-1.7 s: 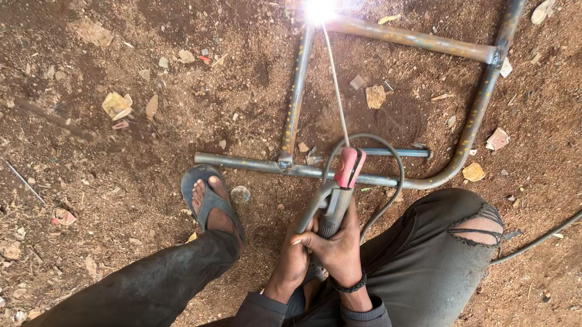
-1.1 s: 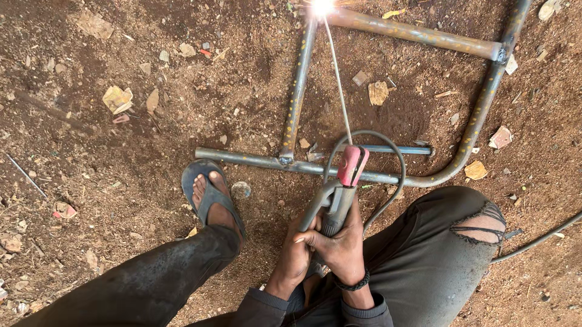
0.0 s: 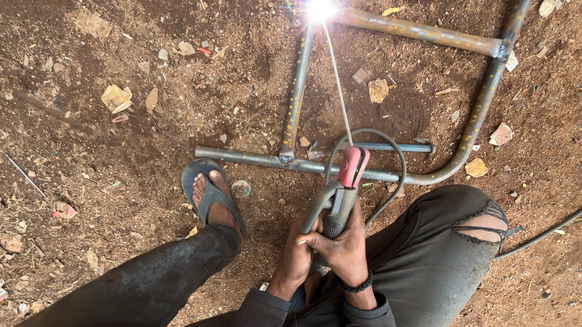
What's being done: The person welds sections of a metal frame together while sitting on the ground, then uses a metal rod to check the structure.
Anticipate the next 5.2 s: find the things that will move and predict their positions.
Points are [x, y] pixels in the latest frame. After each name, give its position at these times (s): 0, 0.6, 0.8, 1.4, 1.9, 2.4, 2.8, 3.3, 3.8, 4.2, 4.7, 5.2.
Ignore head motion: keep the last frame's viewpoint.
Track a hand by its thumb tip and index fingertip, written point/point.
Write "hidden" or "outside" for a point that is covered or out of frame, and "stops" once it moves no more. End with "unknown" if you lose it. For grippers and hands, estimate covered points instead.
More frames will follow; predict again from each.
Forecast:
welding electrode holder with red head: [346, 189] [357, 195] [355, 187] [354, 185] [351, 186] [347, 192] [375, 198] [436, 209] [506, 262] [541, 289] [571, 312] [483, 186]
left hand: [303, 219]/[313, 235] [321, 226]/[333, 197] [320, 221]/[330, 201] [319, 216]/[324, 225] [311, 213]/[315, 228] [312, 218]/[323, 222] [324, 218]/[340, 201] [262, 248]/[271, 224] outside/[193, 280] [355, 204]/[337, 161] [418, 119]/[409, 98] [455, 111]/[455, 106]
right hand: [300, 241]/[333, 189] [301, 241]/[341, 195] [301, 236]/[340, 191] [300, 235]/[336, 190] [300, 233]/[333, 192] [302, 241]/[333, 198] [316, 238]/[355, 202] [399, 262]/[405, 217] [507, 265]/[524, 245] [545, 313]/[562, 303] outside [473, 191]/[493, 188]

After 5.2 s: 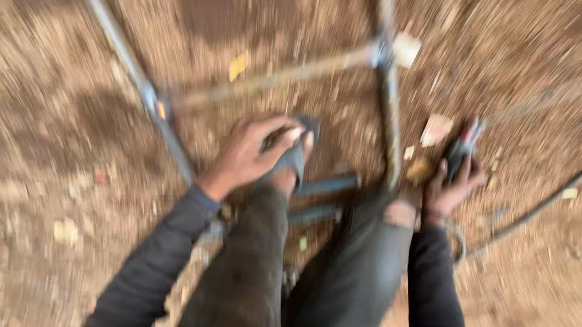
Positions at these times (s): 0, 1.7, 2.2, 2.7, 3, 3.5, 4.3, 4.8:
welding electrode holder with red head: [462, 150] [422, 131] stops
blue metal chisel rod: [323, 185] [381, 93] [392, 59] [406, 18] outside [466, 40] [455, 107] [455, 84]
welded metal tube frame: [273, 80] [273, 80] [273, 80] [273, 80] [273, 80] [273, 72] [254, 93] [265, 65]
left hand: [292, 138]/[296, 128] [268, 84]/[258, 65] [275, 75]/[261, 55] [277, 79]/[266, 60] [274, 84]/[264, 65] [275, 86]/[264, 58] [269, 102]/[254, 81] [278, 80]/[263, 70]
right hand: [444, 165]/[468, 153] [340, 101]/[345, 95] unknown

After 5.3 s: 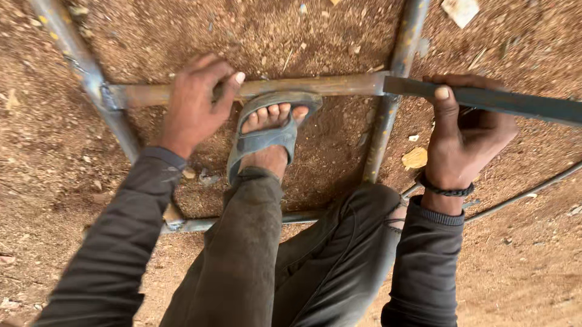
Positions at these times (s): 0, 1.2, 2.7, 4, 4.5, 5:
blue metal chisel rod: [496, 100] [506, 118] [502, 135] [485, 145] [489, 156] [495, 139]
left hand: [238, 76]/[231, 81] [246, 61]/[241, 68] [255, 52]/[247, 50] [255, 76]/[247, 76] [256, 73]/[250, 75] [251, 57]/[250, 57]
right hand: [445, 86]/[452, 84] [430, 104]/[436, 103] [454, 102]/[466, 99] [441, 109]/[455, 107] [451, 119]/[465, 116] [459, 113]/[474, 108]

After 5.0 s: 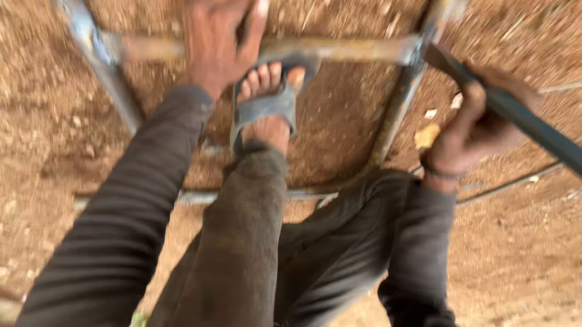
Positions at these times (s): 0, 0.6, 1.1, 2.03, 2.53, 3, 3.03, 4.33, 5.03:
blue metal chisel rod: [514, 111] [502, 101] [472, 86] [122, 46] [103, 40] [84, 34] [82, 33] [115, 72] [157, 73]
left hand: [257, 11]/[253, 13] [258, 15]/[257, 15] [115, 120]/[115, 144] [146, 183]/[130, 187] [153, 182]/[140, 191] [145, 183]/[138, 192] [143, 183]/[135, 189] [144, 179]/[134, 184] [148, 182]/[137, 189]
right hand: [479, 82]/[494, 79] [459, 81]/[467, 79] [468, 87]/[472, 83] [174, 13]/[179, 39] unknown

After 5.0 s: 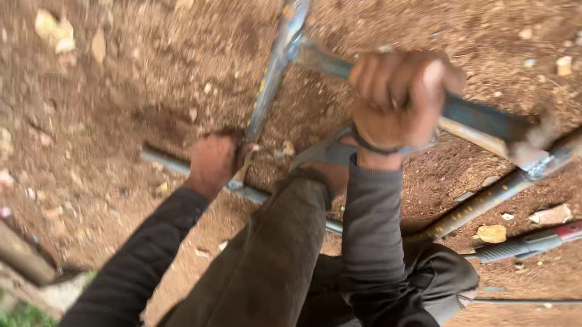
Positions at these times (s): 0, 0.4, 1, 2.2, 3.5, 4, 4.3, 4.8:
blue metal chisel rod: [418, 94] [451, 118] [439, 120] [417, 64] outside outside [450, 25] [456, 85]
left hand: [256, 143]/[239, 143] [251, 138]/[237, 136] [252, 138]/[235, 136] [251, 144]/[231, 150] [254, 138]/[236, 139] [246, 131]/[238, 131] [248, 134]/[235, 134] [250, 132]/[237, 128]
right hand: [440, 98]/[415, 115] [471, 97]/[428, 121] [410, 89]/[399, 73] [407, 42]/[388, 57] outside outside outside outside

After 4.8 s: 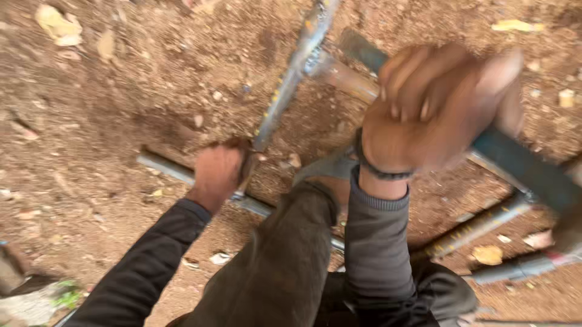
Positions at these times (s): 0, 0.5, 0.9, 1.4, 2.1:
blue metal chisel rod: [464, 127] [509, 66] outside outside outside
welded metal tube frame: [364, 89] [364, 89] [364, 89] [420, 157] [399, 166]
left hand: [256, 153]/[244, 149] [256, 166]/[239, 164] [227, 59]/[212, 68] outside outside
right hand: [454, 51]/[438, 37] [494, 29]/[462, 51] outside outside [567, 132]/[571, 147]

